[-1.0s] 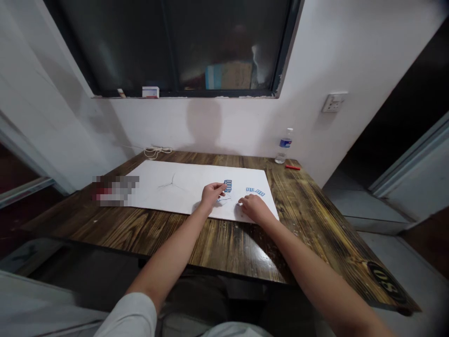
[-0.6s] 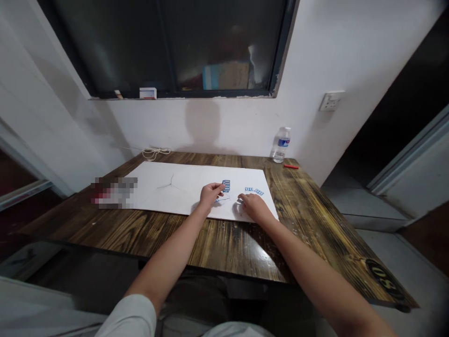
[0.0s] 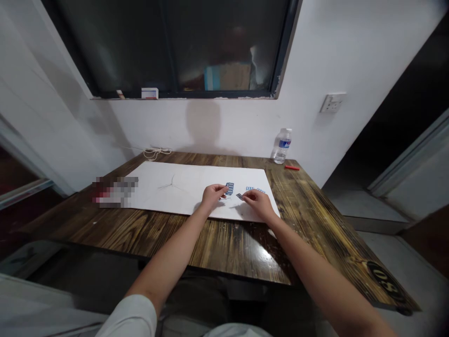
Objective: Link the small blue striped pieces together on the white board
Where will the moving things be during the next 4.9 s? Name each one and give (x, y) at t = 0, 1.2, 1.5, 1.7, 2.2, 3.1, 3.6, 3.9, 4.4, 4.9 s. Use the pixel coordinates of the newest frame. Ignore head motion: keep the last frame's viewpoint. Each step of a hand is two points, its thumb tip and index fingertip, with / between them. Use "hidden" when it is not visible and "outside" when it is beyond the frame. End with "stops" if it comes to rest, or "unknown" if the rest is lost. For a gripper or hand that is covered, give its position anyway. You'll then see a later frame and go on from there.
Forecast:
stack of blue striped pieces: (229, 189) (237, 197) (236, 196) (233, 191) (228, 186) (227, 187) (230, 189) (233, 191) (236, 193) (237, 197)
small blue striped piece: hidden hidden hidden hidden hidden (236, 203) (239, 192) stops
left hand: (230, 187)/(228, 189) (238, 196)/(237, 197) (237, 194)/(236, 196) (234, 189)/(232, 191) (227, 184)/(226, 186) (228, 185)/(226, 187) (229, 186)/(228, 188) (232, 189)/(231, 190) (235, 192)/(233, 193) (237, 196)/(236, 196)
right hand: (243, 197)/(243, 198) (237, 198)/(243, 203) (237, 199)/(241, 203) (238, 203)/(237, 203) (235, 212)/(238, 208) (236, 202)/(238, 203) (241, 195)/(240, 195) (242, 195)/(241, 193) (241, 194)/(241, 197) (239, 196)/(243, 203)

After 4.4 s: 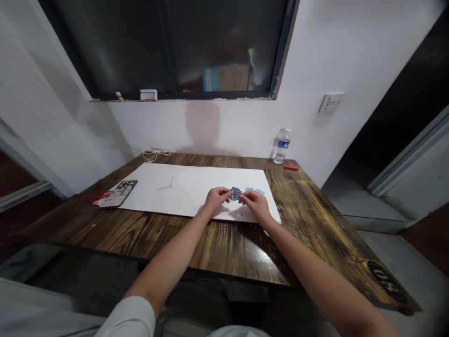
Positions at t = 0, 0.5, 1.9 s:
stack of blue striped pieces: (235, 194) (237, 198) (220, 183)
left hand: (234, 192)/(233, 194) (237, 196)/(236, 197) (220, 181)/(219, 183)
right hand: (240, 195)/(240, 198) (239, 197)/(243, 204) (230, 220)/(226, 212)

